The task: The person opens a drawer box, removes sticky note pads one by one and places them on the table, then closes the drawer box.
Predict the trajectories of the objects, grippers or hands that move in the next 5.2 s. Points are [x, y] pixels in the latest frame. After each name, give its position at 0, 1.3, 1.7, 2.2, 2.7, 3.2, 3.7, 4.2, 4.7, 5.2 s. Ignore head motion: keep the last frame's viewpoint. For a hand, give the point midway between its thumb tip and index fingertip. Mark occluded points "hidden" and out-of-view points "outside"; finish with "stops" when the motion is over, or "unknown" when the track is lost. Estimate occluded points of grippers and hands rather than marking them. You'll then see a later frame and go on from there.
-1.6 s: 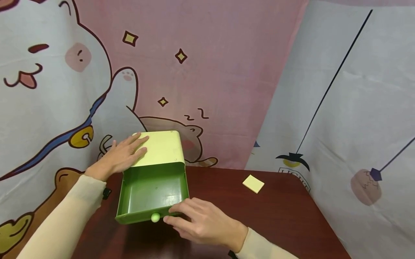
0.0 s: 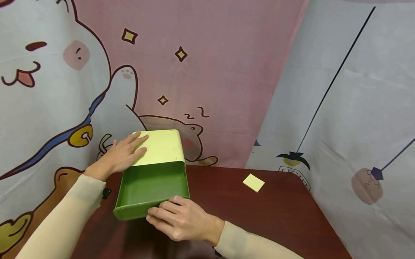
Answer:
green drawer with round knob: [152, 192] [154, 177] [154, 173] stops
right hand: [154, 221] [158, 186] [156, 182] [157, 179] [159, 180] [161, 184] [160, 189] stops

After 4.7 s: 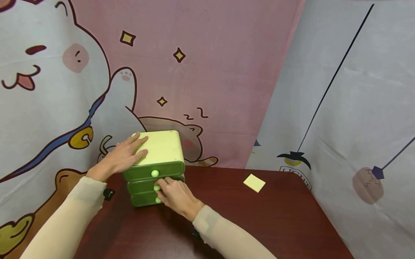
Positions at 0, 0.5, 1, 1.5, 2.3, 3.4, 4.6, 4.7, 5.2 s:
green drawer with round knob: [155, 186] [155, 187] [155, 187] [155, 190] [154, 194] [155, 201] [155, 206] stops
right hand: [161, 189] [161, 190] [162, 190] [160, 194] [160, 203] [162, 219] [165, 231] stops

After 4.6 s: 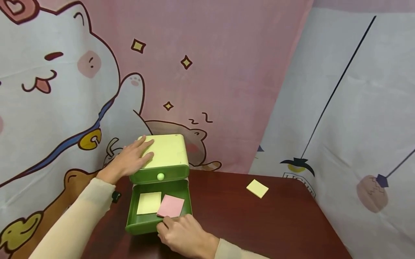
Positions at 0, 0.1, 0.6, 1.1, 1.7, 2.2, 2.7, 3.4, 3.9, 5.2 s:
right hand: [168, 233] [168, 234] [168, 236] [171, 236] [169, 239] [168, 238] [166, 230] [164, 215] [165, 210] [167, 214]

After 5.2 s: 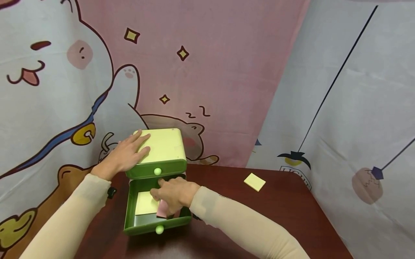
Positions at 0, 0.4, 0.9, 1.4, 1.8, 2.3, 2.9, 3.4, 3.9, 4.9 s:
pink sticky note pad: [168, 206] [168, 206] [168, 206] [166, 204] [167, 200] [174, 196] [194, 191] [210, 188] [224, 189] [244, 195]
right hand: [165, 208] [165, 208] [166, 211] [165, 209] [165, 203] [172, 198] [195, 192] [211, 190] [225, 190] [247, 198]

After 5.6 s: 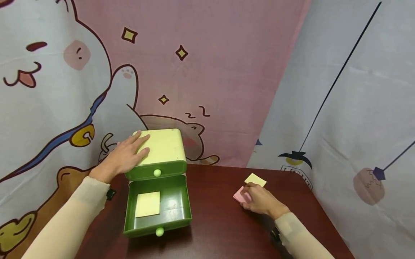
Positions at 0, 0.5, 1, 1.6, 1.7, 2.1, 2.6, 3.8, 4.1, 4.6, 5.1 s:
right hand: [247, 200] [247, 199] [247, 198] [242, 192] [241, 192] [237, 190] [234, 188] [220, 184] [211, 184] [195, 184] [176, 193]

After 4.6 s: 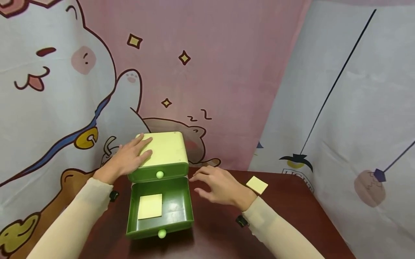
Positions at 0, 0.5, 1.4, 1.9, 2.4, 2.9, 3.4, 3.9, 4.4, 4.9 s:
right hand: [197, 186] [178, 195] [161, 206] [154, 210] [148, 215] [148, 215] [149, 215] [149, 215] [150, 219] [154, 219]

